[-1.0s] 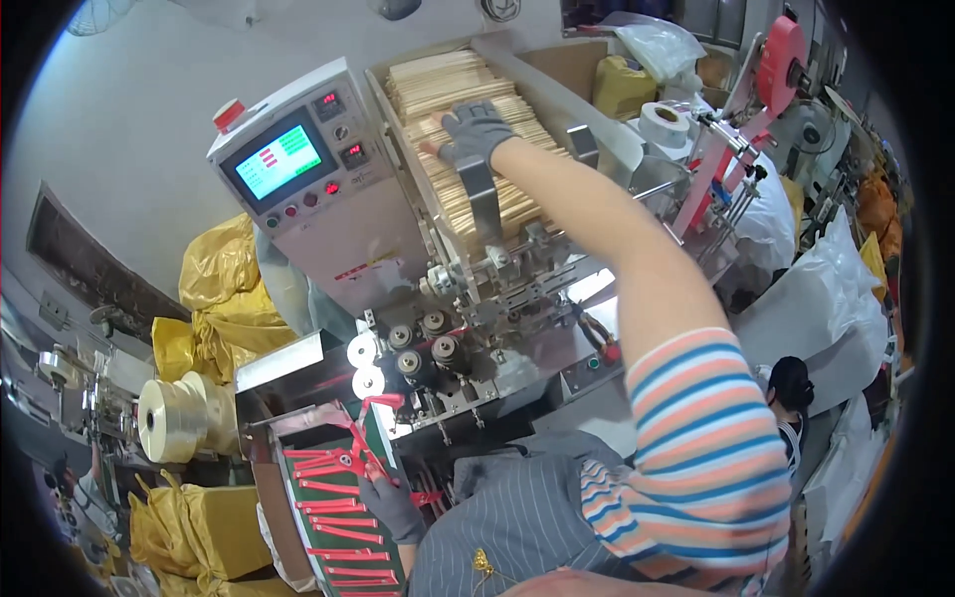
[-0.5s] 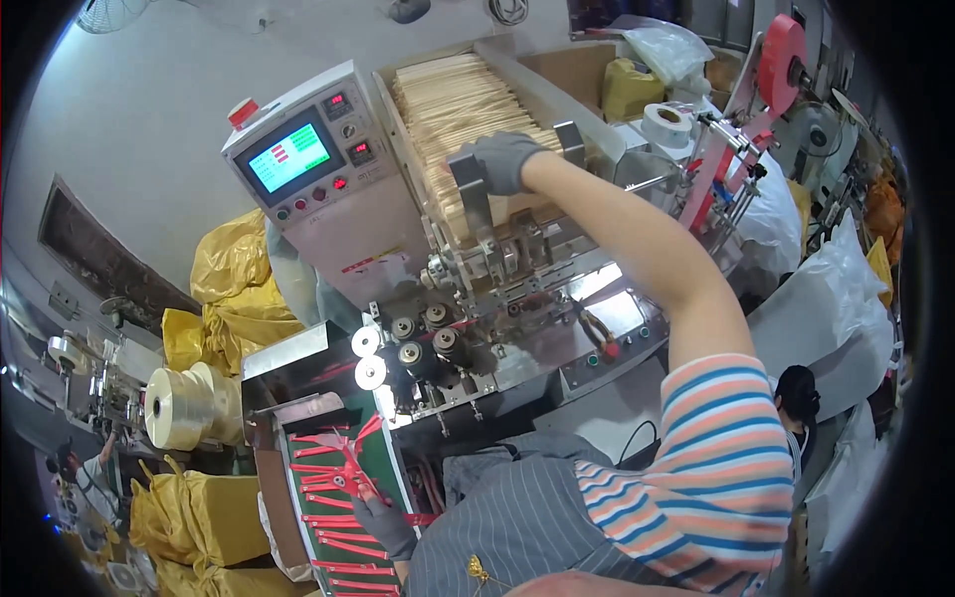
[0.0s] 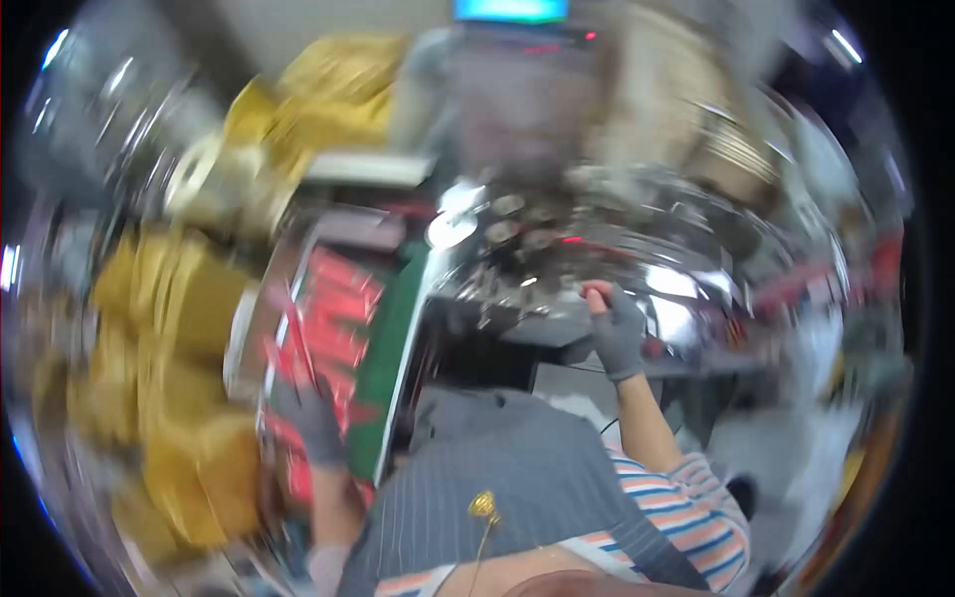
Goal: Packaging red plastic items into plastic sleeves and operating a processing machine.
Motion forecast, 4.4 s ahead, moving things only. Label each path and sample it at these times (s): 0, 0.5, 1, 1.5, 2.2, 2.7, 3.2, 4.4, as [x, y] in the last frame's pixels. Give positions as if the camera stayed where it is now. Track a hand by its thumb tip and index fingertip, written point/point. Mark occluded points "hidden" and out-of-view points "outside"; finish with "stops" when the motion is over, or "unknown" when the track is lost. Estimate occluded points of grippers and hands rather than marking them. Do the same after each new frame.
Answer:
handful of crumpled red chopstick wrappers: [295, 358] [111, 508] hidden hidden hidden hidden hidden hidden
single red chopstick sleeve: hidden [361, 506] [361, 506] [361, 506] [384, 502] [237, 490] hidden hidden
left hand: [307, 366]/[284, 348] [109, 508]/[106, 502] [191, 520]/[189, 518] [417, 565]/[425, 563] outside outside outside [309, 485]/[312, 484]
right hand: [602, 296]/[598, 288] [408, 372]/[407, 365] [349, 393]/[347, 386] [367, 479]/[366, 475] [387, 488]/[378, 486] [246, 505]/[238, 497] [341, 531]/[335, 525] [306, 456]/[302, 420]

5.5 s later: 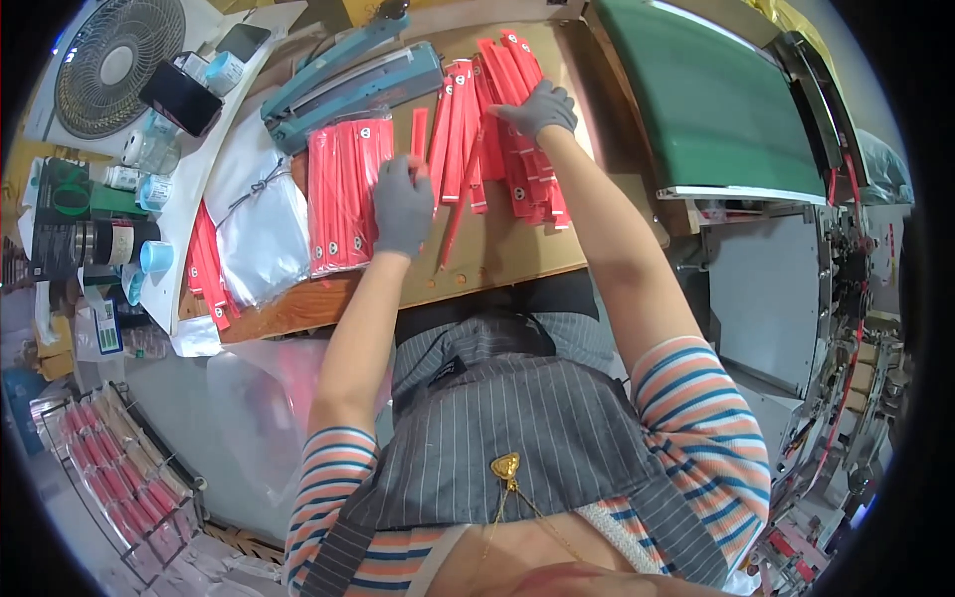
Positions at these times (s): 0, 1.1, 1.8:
bundle of red chopstick packets: [492, 134] [454, 111] [473, 179]
left hand: [438, 176]/[418, 166] [494, 170]/[468, 111] [479, 214]/[461, 148]
right hand: [493, 112]/[549, 83] [488, 140]/[469, 92] [470, 237]/[477, 72]

